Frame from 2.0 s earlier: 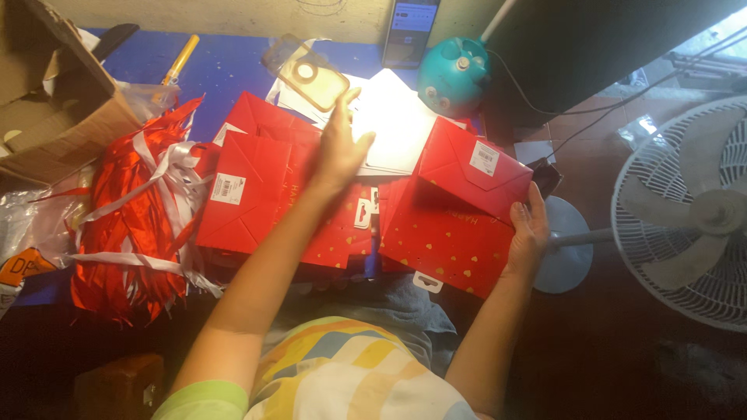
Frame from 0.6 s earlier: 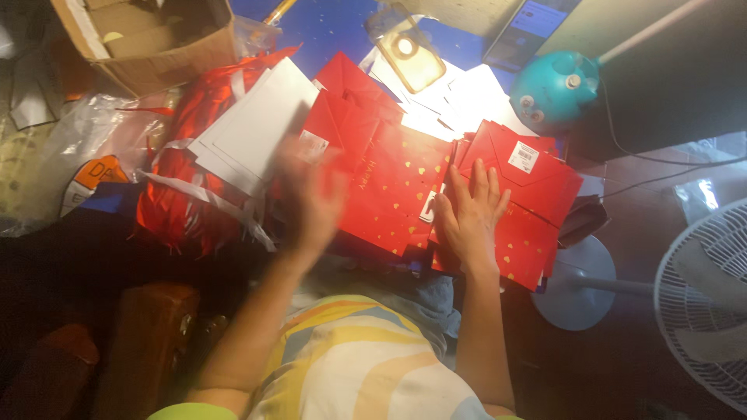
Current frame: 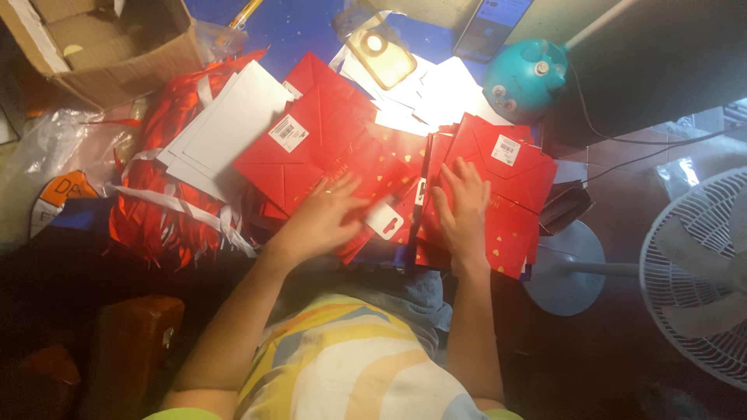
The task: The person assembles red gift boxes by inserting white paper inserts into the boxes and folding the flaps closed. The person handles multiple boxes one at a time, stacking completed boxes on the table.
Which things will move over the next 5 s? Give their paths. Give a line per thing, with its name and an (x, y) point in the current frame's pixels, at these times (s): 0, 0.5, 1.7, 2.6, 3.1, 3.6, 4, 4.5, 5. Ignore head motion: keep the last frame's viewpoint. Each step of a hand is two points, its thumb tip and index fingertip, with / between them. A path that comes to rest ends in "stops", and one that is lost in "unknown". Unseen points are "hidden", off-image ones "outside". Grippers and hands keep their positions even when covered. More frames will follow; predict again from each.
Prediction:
red gift bag with gold hearts: (321, 175) (366, 173) hidden hidden (324, 228) (296, 264) (325, 212) (398, 234) (399, 214)
white paper insert: hidden hidden (446, 89) (440, 85) (499, 185) (378, 178) hidden hidden hidden
left hand: (364, 224)/(365, 195) (359, 194)/(356, 188) (284, 200)/(286, 177) (295, 174)/(297, 151) (336, 122)/(336, 107) (342, 115)/(347, 99) (350, 111)/(352, 99) (383, 136)/(388, 124) (349, 137)/(352, 123)
right hand: (436, 190)/(441, 166) (372, 213)/(373, 208) (452, 111)/(474, 83) (477, 65)/(478, 58) (540, 155)/(539, 159) (474, 190)/(449, 189) (489, 165)/(475, 155) (307, 189)/(306, 187) (359, 196)/(362, 190)

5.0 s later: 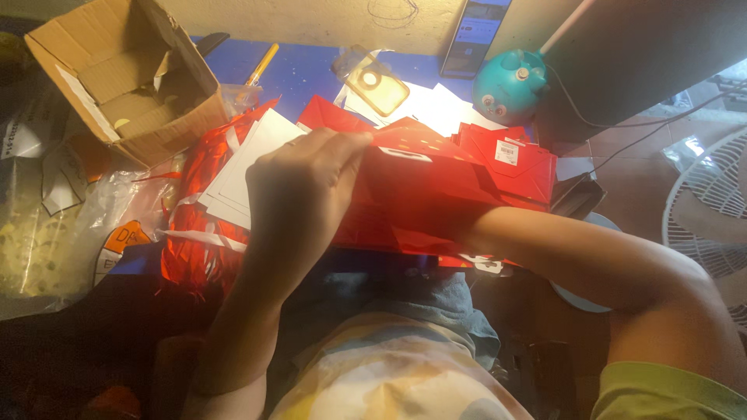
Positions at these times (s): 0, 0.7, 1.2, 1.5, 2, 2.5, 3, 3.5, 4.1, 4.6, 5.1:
red gift bag with gold hearts: hidden (475, 167) (406, 188) (396, 154) (385, 153) (384, 199) (386, 204) (430, 174) (518, 199) (501, 199) (500, 196)
left hand: (360, 155)/(361, 143) (355, 182)/(356, 165) (294, 166)/(285, 126) (291, 165)/(296, 149) (299, 163)/(323, 157) (318, 206)/(320, 196) (315, 209)/(310, 175) (306, 207)/(318, 196) (432, 211)/(459, 186) (453, 231)/(448, 193) (412, 232)/(385, 182)
right hand: (375, 213)/(376, 207) (333, 224)/(339, 211) (509, 150)/(481, 121) (460, 163)/(444, 143) (444, 171)/(420, 162) (469, 177)/(422, 171) (441, 181)/(420, 169) (420, 196)/(431, 162) (530, 208)/(539, 195) (482, 218)/(517, 197) (451, 219)/(468, 193)

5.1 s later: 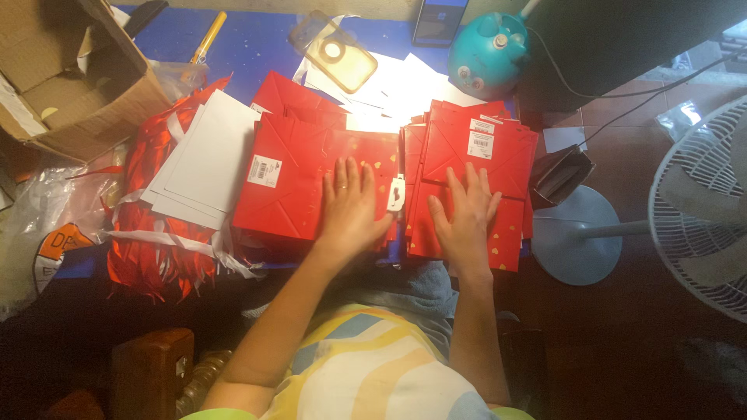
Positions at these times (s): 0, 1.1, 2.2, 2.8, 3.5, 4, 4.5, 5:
red gift bag with gold hearts: (315, 184) (278, 180) (285, 189) (282, 191) (314, 182) (333, 186) (323, 175) (336, 174)
white paper insert: hidden hidden (419, 79) (459, 51) hidden hidden hidden hidden
left hand: (392, 214)/(363, 163) (244, 182)/(239, 155) (248, 199)/(242, 180) (241, 180)/(234, 169) (266, 170)/(261, 151) (275, 151)/(274, 136) (252, 134)/(247, 113) (271, 140)/(261, 117)
right hand: (432, 200)/(450, 172) (341, 228)/(330, 221) (433, 94)/(444, 68) (492, 65)/(489, 58) (359, 184)/(350, 163) (321, 167)/(311, 152) (316, 172)/(300, 159) (316, 194)/(296, 185)

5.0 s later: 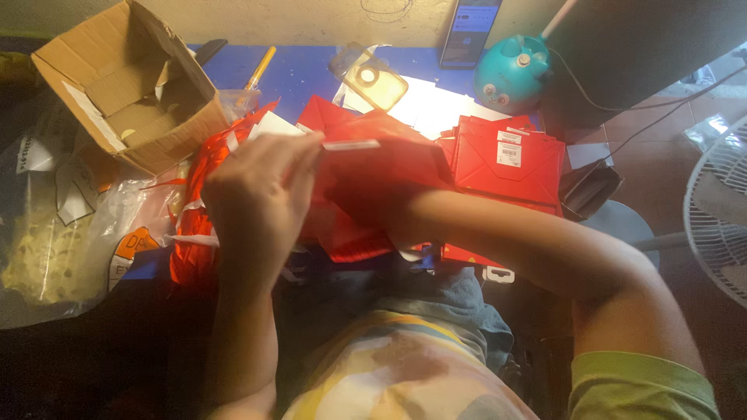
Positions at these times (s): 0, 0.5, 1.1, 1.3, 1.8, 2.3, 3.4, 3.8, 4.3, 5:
red gift bag with gold hearts: (373, 181) (370, 161) (364, 190) (366, 177) (378, 225) (384, 236) (394, 267) (391, 260) (412, 272) (422, 244)
left hand: (318, 150)/(310, 129) (291, 168)/(292, 136) (316, 197)/(292, 158) (290, 183)/(285, 151) (308, 221)/(310, 207) (310, 240)/(321, 218) (333, 261)/(340, 243) (301, 229)/(311, 206) (326, 234)/(344, 204) (319, 230)/(340, 212)
right hand: (349, 206)/(330, 198) (487, 137)/(467, 116) (478, 180)/(441, 129) (415, 196)/(435, 129) (416, 208)/(419, 185) (418, 223)/(412, 186) (431, 254)/(423, 228) (438, 239)/(426, 228) (441, 232)/(432, 213) (467, 222)/(464, 196)

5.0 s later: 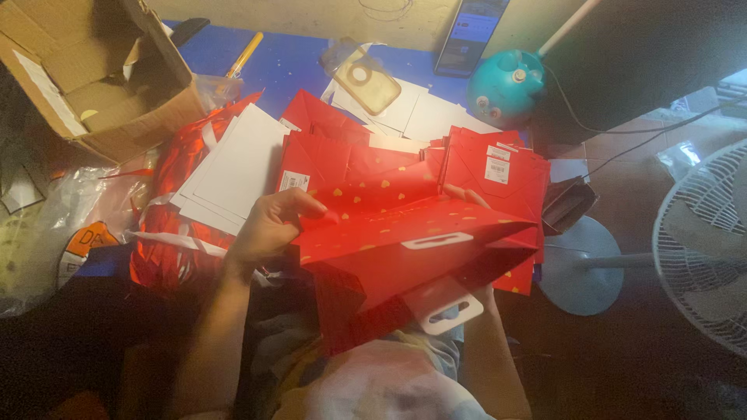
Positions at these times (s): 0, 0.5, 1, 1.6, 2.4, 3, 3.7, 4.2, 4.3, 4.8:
red gift bag with gold hearts: (403, 251) (383, 247) (382, 211) (384, 215) (389, 214) (400, 217) (482, 192) (509, 213) (508, 211) (492, 202)
red gift bag with gold hearts: (338, 163) (338, 163) (338, 163) (338, 163) (338, 163) (338, 163) (338, 163) (338, 163) (338, 163) (339, 191)
left hand: (298, 229)/(321, 213) (296, 230)/(315, 185) (308, 212)/(326, 189) (325, 227)/(346, 206) (305, 223)/(327, 189) (293, 218)/(320, 192) (405, 199)/(411, 170) (457, 254)/(459, 211) (454, 252)/(460, 214) (396, 242)/(377, 192)
right hand: (449, 232)/(448, 206) (425, 213)/(440, 187) (486, 216)/(451, 199) (440, 223)/(428, 209) (450, 217)/(435, 196) (476, 215)/(457, 205) (512, 245)/(526, 231) (508, 272)/(549, 259) (483, 262)/(506, 239) (437, 244)/(441, 222)

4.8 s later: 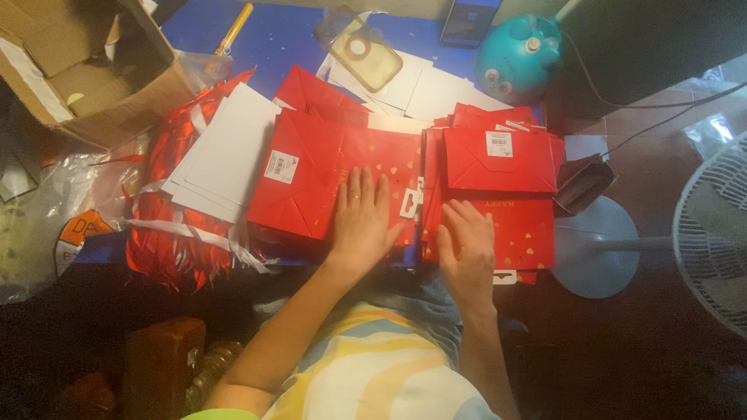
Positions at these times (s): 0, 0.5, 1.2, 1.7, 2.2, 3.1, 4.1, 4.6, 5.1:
red gift bag with gold hearts: (333, 178) (315, 172) (293, 206) (317, 222) (321, 207) (263, 184) (218, 183) (231, 181) (311, 196)
clear yellowish phone case: (365, 55) (365, 55) (365, 55) (365, 55) (365, 55) (362, 52) (343, 61) stops
left hand: (400, 225)/(381, 174) (366, 225)/(364, 214) (281, 209)/(287, 179) (283, 197)/(286, 180) (301, 212)/(306, 192) (315, 229)/(317, 207) (313, 233)/(324, 205) (317, 230)/(327, 206) (328, 229)/(333, 206)
right hand: (442, 228)/(446, 205) (399, 229)/(390, 213) (358, 238)/(343, 220) (479, 95)/(477, 88) (397, 113)/(417, 85) (370, 69)/(373, 48) (353, 59)/(347, 53) (418, 63)/(420, 47) (436, 105)/(449, 69)

